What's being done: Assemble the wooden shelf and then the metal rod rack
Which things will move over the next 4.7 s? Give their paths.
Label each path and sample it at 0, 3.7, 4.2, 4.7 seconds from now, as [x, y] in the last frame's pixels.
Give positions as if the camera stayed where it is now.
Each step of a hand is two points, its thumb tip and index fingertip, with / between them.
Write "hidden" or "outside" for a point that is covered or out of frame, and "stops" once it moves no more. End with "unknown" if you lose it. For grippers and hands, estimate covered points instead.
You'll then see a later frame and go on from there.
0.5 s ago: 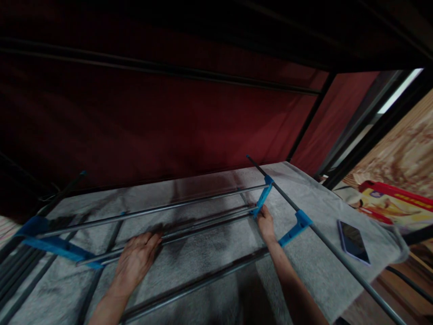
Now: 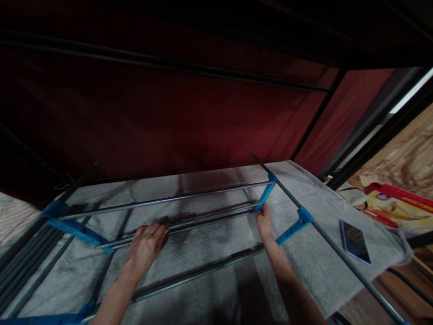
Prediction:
gray metal rod: [183, 229] [195, 230] stops
right hand: [258, 213]/[259, 202] [85, 251]/[98, 249] [92, 248]/[99, 247] [84, 250]/[97, 249]

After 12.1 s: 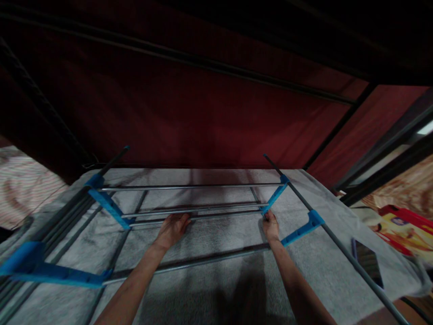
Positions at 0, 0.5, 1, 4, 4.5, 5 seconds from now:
metal rod rack frame with blue connectors: hidden [214, 230] hidden [203, 244] [203, 242] [202, 248]
gray metal rod: [200, 217] [208, 217] [209, 217] [203, 233] [203, 230] [202, 236]
left hand: [191, 221]/[192, 222] [192, 223]/[192, 222] [193, 221]/[193, 220] [124, 247]/[118, 253] unknown

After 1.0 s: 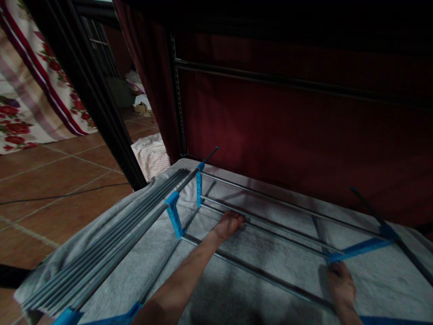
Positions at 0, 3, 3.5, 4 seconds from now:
gray metal rod: [258, 228] [251, 242] [249, 239] [251, 245]
left hand: [243, 226]/[242, 224] [192, 221]/[188, 223] unknown

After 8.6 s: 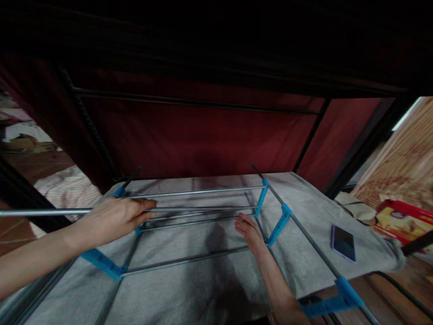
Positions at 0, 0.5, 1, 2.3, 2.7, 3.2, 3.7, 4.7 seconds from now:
gray metal rod: [139, 210] [177, 216] [186, 215] [189, 209] [189, 208] [194, 208] [198, 210] [202, 210]
left hand: [149, 213]/[148, 210] [180, 218]/[181, 218] [180, 222]/[184, 219] [203, 207]/[204, 208] [203, 207]/[204, 208] [204, 209]/[203, 210] [205, 211]/[203, 211] [111, 205]/[130, 211]
right hand: [239, 222]/[238, 216] [254, 203]/[254, 204] unknown

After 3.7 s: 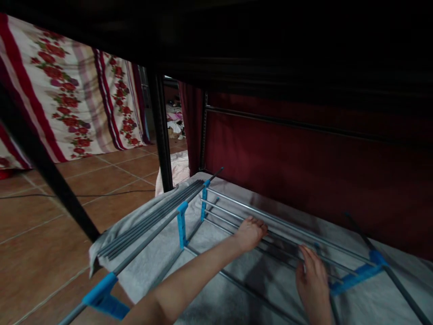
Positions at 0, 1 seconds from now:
left hand: [267, 236]/[263, 234] [201, 188]/[208, 198]
right hand: [300, 266]/[300, 248] [291, 251]/[284, 239]

